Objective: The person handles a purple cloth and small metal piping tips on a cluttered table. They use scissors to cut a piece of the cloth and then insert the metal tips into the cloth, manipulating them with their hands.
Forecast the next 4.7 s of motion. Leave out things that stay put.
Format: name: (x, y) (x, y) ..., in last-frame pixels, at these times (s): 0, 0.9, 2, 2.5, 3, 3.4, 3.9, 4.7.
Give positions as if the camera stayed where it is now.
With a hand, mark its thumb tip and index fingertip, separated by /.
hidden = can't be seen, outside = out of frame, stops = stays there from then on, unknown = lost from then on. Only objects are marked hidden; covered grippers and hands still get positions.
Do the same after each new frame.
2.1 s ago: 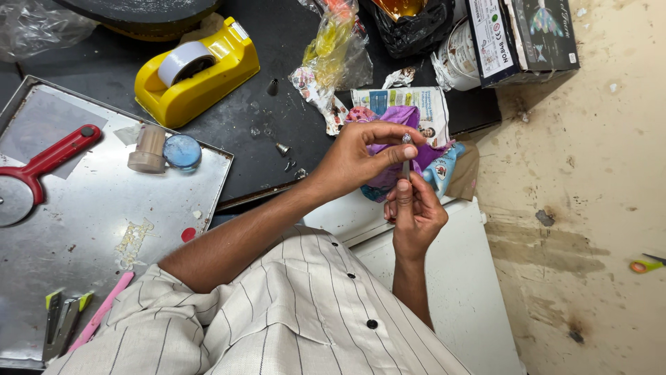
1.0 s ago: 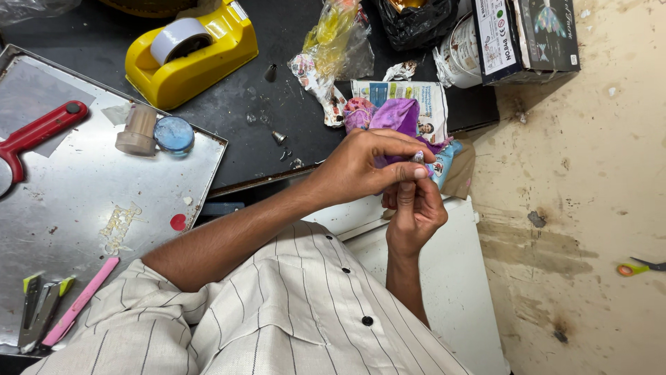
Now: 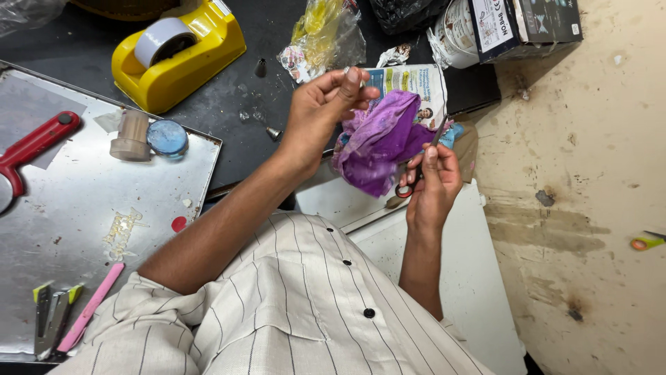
purple patterned cloth: (381, 141) (382, 152) (365, 166) (368, 150) (383, 177) (385, 172) (371, 173) (372, 168)
metal piping tip: (349, 73) (340, 111) hidden hidden (374, 152) (379, 157) (381, 155) (384, 152)
small scissors with red and black handles: (420, 169) (374, 214) stops
left hand: (356, 78)/(369, 82) (346, 123)/(345, 105) (359, 158)/(350, 171) (358, 140)/(363, 157) (378, 164)/(378, 151) (378, 166)/(381, 150) (368, 163)/(393, 148) (376, 158)/(394, 138)
right hand: (431, 152)/(426, 149) (378, 168)/(394, 162) (362, 170)/(363, 148) (382, 148)/(380, 143) (384, 163)/(383, 147) (385, 149)/(384, 143) (368, 160)/(375, 144) (368, 153)/(376, 136)

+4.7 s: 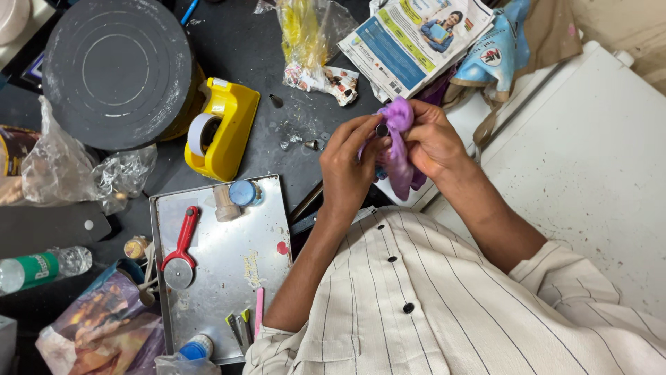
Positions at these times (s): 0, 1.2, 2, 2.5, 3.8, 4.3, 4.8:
purple patterned cloth: (399, 146) (383, 141) (367, 133) (367, 146) (379, 133) stops
metal piping tip: (382, 130) (347, 132) hidden hidden (302, 140) (335, 148) (329, 141)
small scissors with red and black handles: (477, 179) (477, 179) (477, 179) (477, 179) (477, 179) (481, 167) (439, 143)
left hand: (382, 139)/(380, 113) (337, 118)/(344, 101) (348, 113)/(368, 98) (324, 101)/(337, 97) (285, 140)/(300, 134) (317, 142)/(337, 140) (315, 134)/(333, 132)
right hand: (398, 132)/(393, 113) (384, 105)/(379, 91) (369, 108)/(375, 104) (391, 115)/(390, 106) (464, 98)/(468, 88) (480, 179)/(488, 171) (443, 149)/(443, 146)

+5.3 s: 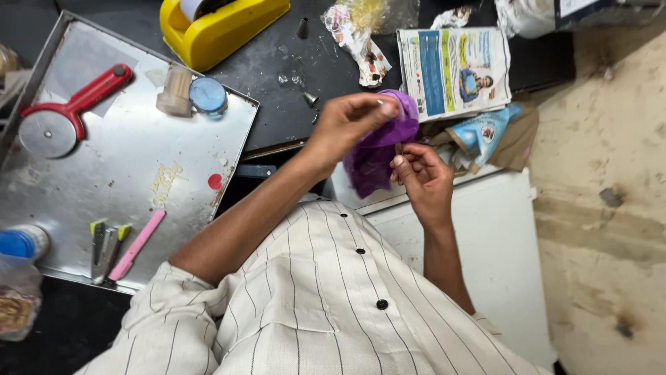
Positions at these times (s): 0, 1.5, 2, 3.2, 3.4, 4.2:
metal piping tip: hidden (437, 97) (430, 92) (409, 95) (407, 99) (408, 112)
small scissors with red and black handles: (400, 156) hidden (436, 141) (414, 147) (399, 166) (401, 170)
left hand: (388, 110)/(395, 107) (440, 113)/(455, 81) (424, 106)/(440, 74) (416, 110)/(423, 83) (409, 114)/(421, 91) (409, 118)/(429, 86)
right hand: (398, 159)/(400, 147) (428, 119)/(431, 122) (428, 113)/(436, 116) (407, 118)/(408, 126) (404, 125)/(405, 135) (417, 143)/(399, 147)

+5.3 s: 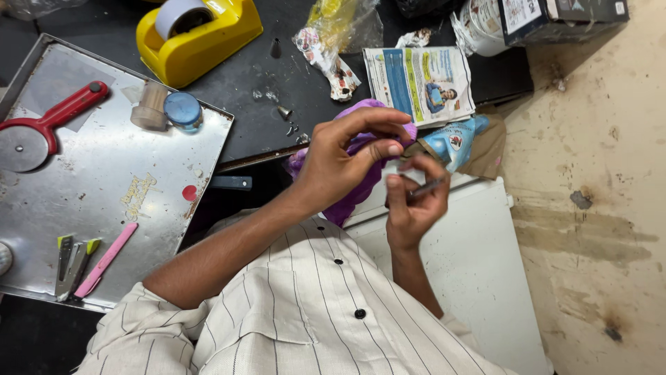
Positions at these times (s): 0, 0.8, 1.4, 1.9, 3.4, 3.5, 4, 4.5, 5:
metal piping tip: hidden (414, 162) (408, 174) (408, 177) (441, 237) (440, 235) (475, 207) (481, 236) (477, 248)
small scissors with red and black handles: (421, 191) (419, 192) (449, 182) (450, 183) (469, 246) (471, 246) (452, 242) (527, 269) (527, 273)
left hand: (395, 149)/(405, 119) (413, 181)/(424, 134) (404, 189)/(422, 138) (399, 190)/(413, 146) (413, 239)/(431, 211) (416, 239)/(431, 210) (450, 210)/(454, 173) (453, 227)/(453, 196) (445, 236)/(445, 206)
right hand: (391, 175)/(412, 164) (397, 175)/(403, 177) (420, 171)/(423, 161) (428, 183)/(421, 171) (429, 238)/(422, 234) (432, 239)/(421, 233) (408, 234)/(404, 229) (469, 244)/(469, 232) (471, 255)/(464, 243)

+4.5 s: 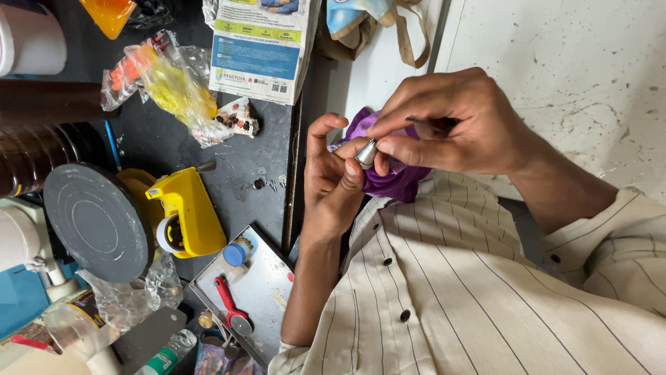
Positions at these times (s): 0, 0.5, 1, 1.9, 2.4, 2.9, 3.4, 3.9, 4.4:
purple patterned cloth: (387, 172) (387, 172) (387, 172) (387, 172) (387, 172) (315, 178) (285, 221) (246, 260) (266, 184)
metal piping tip: (366, 154) (379, 164) (374, 167) (308, 118) (305, 126) (275, 141) (261, 173) stops
small scissors with red and black handles: (429, 123) (428, 130) (441, 127) (457, 48) (459, 73) (445, 107) stops
left hand: (357, 164)/(345, 120) (369, 171)/(356, 131) (362, 174)/(350, 137) (293, 130)/(304, 94) (289, 132)/(298, 111) (282, 143)/(268, 140) (272, 164)/(250, 159) (393, 154)/(378, 134) (350, 160)/(311, 128)
right hand: (392, 146)/(383, 133) (394, 163)/(389, 150) (397, 159)/(385, 154) (440, 68)/(446, 48) (456, 99)/(467, 74) (353, 111)/(354, 92) (354, 108)/(356, 95) (335, 118)/(327, 109) (330, 14)/(297, 51)

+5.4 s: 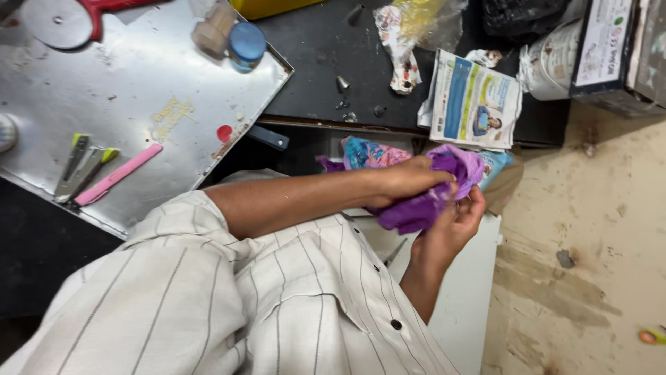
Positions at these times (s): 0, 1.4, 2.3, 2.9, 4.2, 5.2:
purple patterned cloth: (427, 193) (418, 181) (383, 162) (401, 144) (472, 176) (465, 165)
metal piping tip: (380, 110) (406, 131) hidden hidden (471, 145) (499, 145)
left hand: (454, 176)/(456, 187) (403, 142)/(406, 128) (462, 157)/(444, 165) (468, 154)/(455, 161) (458, 124)/(434, 158) (469, 136)/(464, 171)
right hand: (454, 188)/(467, 182) (479, 177)/(473, 160) (449, 164)/(462, 154) (465, 176)/(474, 172) (487, 186)/(495, 171) (480, 166)/(492, 151)

